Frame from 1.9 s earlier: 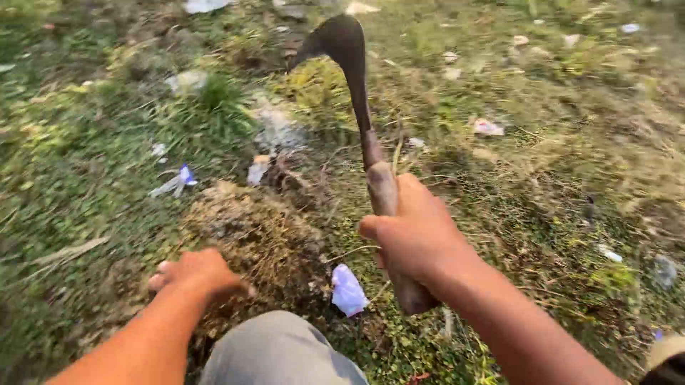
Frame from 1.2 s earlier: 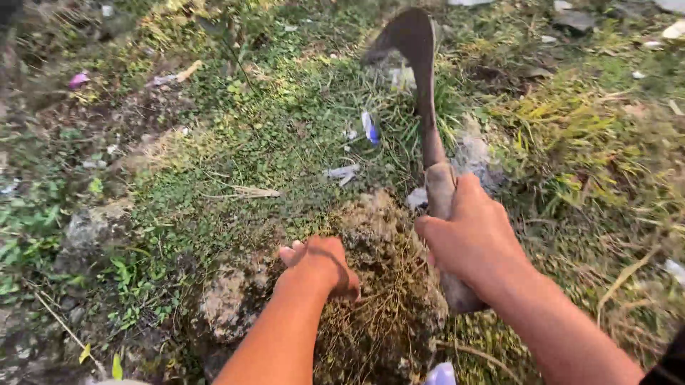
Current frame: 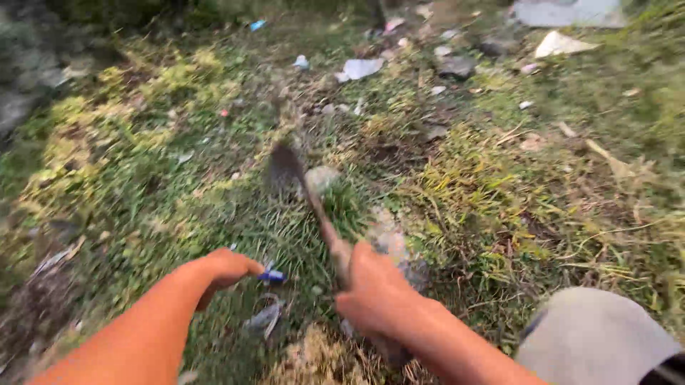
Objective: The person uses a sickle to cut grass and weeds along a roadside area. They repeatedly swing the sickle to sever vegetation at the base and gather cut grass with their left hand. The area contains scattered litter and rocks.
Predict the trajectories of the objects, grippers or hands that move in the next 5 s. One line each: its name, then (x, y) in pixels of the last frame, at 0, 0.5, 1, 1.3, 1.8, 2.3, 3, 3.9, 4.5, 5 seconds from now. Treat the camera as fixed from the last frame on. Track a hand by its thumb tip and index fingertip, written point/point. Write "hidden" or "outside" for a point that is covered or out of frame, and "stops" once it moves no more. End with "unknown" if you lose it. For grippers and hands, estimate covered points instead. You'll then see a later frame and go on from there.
curved sickle with wooden handle: (330, 233) (275, 206) (221, 164) (214, 148) (205, 203) (180, 212) (216, 217) (223, 155) (207, 152) (210, 134)
left hand: (264, 270)/(230, 262) (257, 194)/(255, 204) (212, 179)/(227, 172) (199, 179)/(208, 167) (159, 261)/(164, 261) (89, 238)/(96, 250) (102, 198)/(112, 210) (137, 175)/(131, 184) (68, 205)/(51, 218) (131, 191)/(130, 199)
right hand: (348, 300)/(356, 276) (286, 272)/(302, 256) (209, 233)/(225, 221) (200, 217)/(220, 202) (209, 223)/(200, 243) (181, 255)/(184, 251) (182, 281)/(194, 272) (194, 209)/(208, 201) (182, 205)/(198, 196) (194, 189)/(207, 184)

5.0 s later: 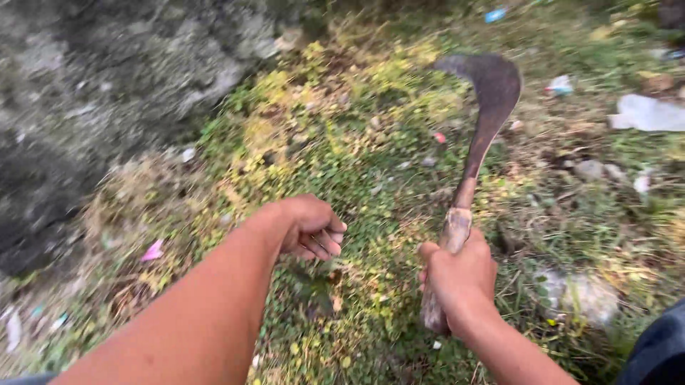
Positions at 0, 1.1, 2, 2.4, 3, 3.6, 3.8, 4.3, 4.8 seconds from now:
curved sickle with wooden handle: (467, 187) (495, 97) (449, 192) (437, 192) (458, 197) (451, 186) (516, 139) (496, 164) (508, 173)
left hand: (341, 223)/(342, 237) (417, 127)/(433, 126) (357, 157)/(361, 166) (374, 151)/(379, 160) (377, 151)/(379, 158) (384, 152)/(386, 159) (384, 152)/(386, 160) (389, 152)/(390, 159) (392, 151)/(393, 160)
right hand: (423, 255)/(439, 253) (477, 149)/(491, 155) (428, 230)/(434, 225) (420, 220)/(429, 224) (446, 247)/(452, 242) (443, 241)/(453, 229) (465, 201)/(477, 192) (455, 215)/(460, 215) (463, 227)/(468, 223)

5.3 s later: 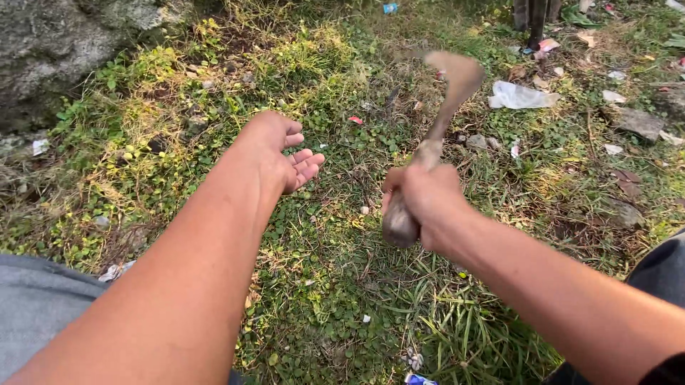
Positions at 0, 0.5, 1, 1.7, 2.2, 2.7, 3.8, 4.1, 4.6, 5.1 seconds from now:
curved sickle with wooden handle: (435, 137) (412, 143) (423, 122) (362, 191) (356, 189) (372, 184) (339, 194) (406, 133) (414, 134) (387, 142)
left hand: (295, 127)/(296, 137) (282, 129)/(284, 137) (284, 135)/(288, 144) (296, 132)/(300, 141) (297, 131)/(302, 140) (294, 131)/(299, 139) (301, 127)/(307, 135) (288, 122)/(295, 129) (272, 129)/(287, 131) (285, 129)/(301, 133)
right hand: (385, 191)/(398, 190) (373, 199)/(384, 197) (377, 188)/(390, 176) (363, 239)/(367, 234) (369, 242)/(368, 236) (372, 230)/(372, 230) (362, 259)/(365, 246) (388, 192)/(393, 185) (397, 187)/(405, 176) (383, 206)/(393, 189)

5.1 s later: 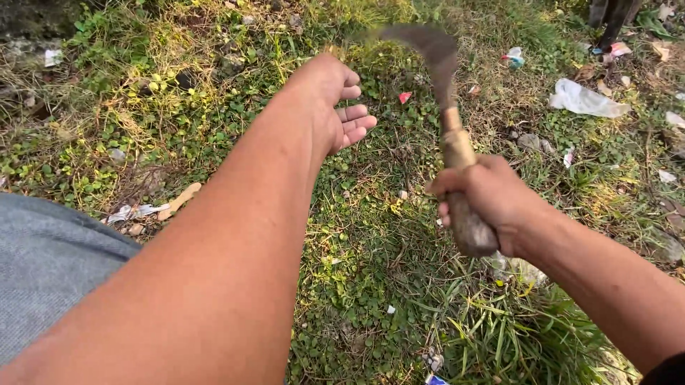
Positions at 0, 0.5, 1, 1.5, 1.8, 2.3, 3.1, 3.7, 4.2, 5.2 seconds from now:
curved sickle with wooden handle: (451, 121) (440, 116) (434, 128) (466, 140) (469, 168) (481, 168) (487, 143) (505, 124) (476, 111) (448, 125)
left hand: (345, 84)/(360, 92) (357, 90)/(371, 98) (355, 86)/(365, 95) (355, 80)/(357, 90) (363, 90)/(362, 102) (355, 106)/(356, 116) (368, 109)/(369, 119) (326, 175)/(334, 179) (339, 175)/(331, 183) (285, 202)/(256, 173)
right hand: (432, 192)/(442, 175) (426, 189)/(433, 169) (423, 194)/(432, 178) (460, 211)/(463, 201) (457, 221)/(461, 212) (456, 219)/(459, 211) (476, 204)/(471, 199) (451, 178)/(451, 177) (435, 181)/(435, 172) (420, 195)/(430, 183)

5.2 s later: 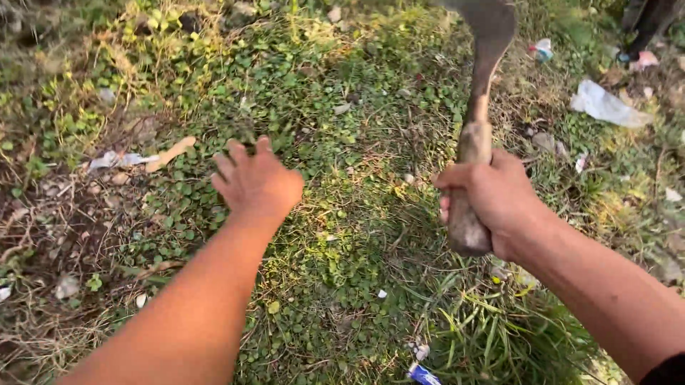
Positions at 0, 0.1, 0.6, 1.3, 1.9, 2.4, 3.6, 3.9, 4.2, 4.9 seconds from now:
curved sickle with wooden handle: (477, 111) (428, 138) (396, 139) (409, 133) (460, 146) (462, 162) (527, 98) (415, 171) (514, 99) (389, 218)
left hand: (288, 176)/(261, 142) (304, 170)/(276, 136) (283, 150)/(286, 148) (300, 133)/(300, 135) (337, 122)/(354, 135) (393, 83)/(385, 97) (298, 130)/(286, 128) (302, 152)/(284, 145) (298, 189)/(273, 178) (236, 117)/(233, 119)
right hand: (436, 183)/(447, 172) (418, 208)/(430, 197) (385, 218)/(402, 203) (400, 210)/(414, 202) (483, 241)/(482, 213) (454, 225)/(452, 228) (474, 182)/(481, 171) (411, 250)/(411, 228) (474, 158)/(473, 157) (396, 242)/(394, 234)

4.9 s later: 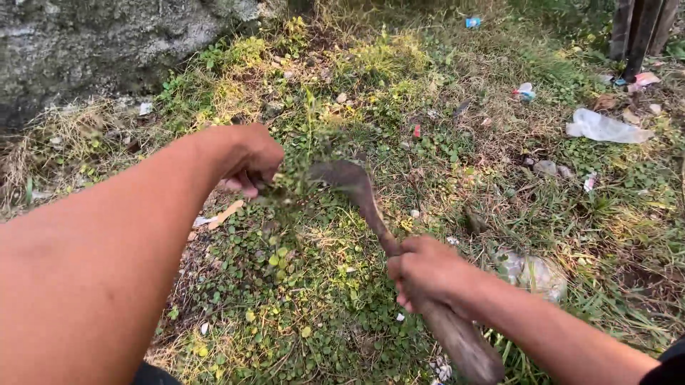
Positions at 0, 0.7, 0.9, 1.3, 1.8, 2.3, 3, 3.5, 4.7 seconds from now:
curved sickle with wooden handle: (389, 243) (438, 171) (424, 215) (452, 170) (444, 175) (454, 175) (403, 236) (404, 239) (466, 177)
left hand: (267, 178)/(266, 180) (276, 151)/(277, 154) (278, 155)/(280, 157) (304, 220)/(283, 219) (286, 208)/(286, 208) (277, 166)/(277, 170) (269, 152)/(271, 154) (272, 152)/(273, 152) (271, 155)/(267, 156)
right hand: (396, 261)/(397, 257) (411, 207)/(420, 199) (402, 245)/(411, 238) (417, 207)/(424, 199) (416, 211)/(423, 205) (420, 212)/(426, 211) (398, 270)/(400, 261) (402, 271)/(402, 258) (435, 215)/(439, 208)

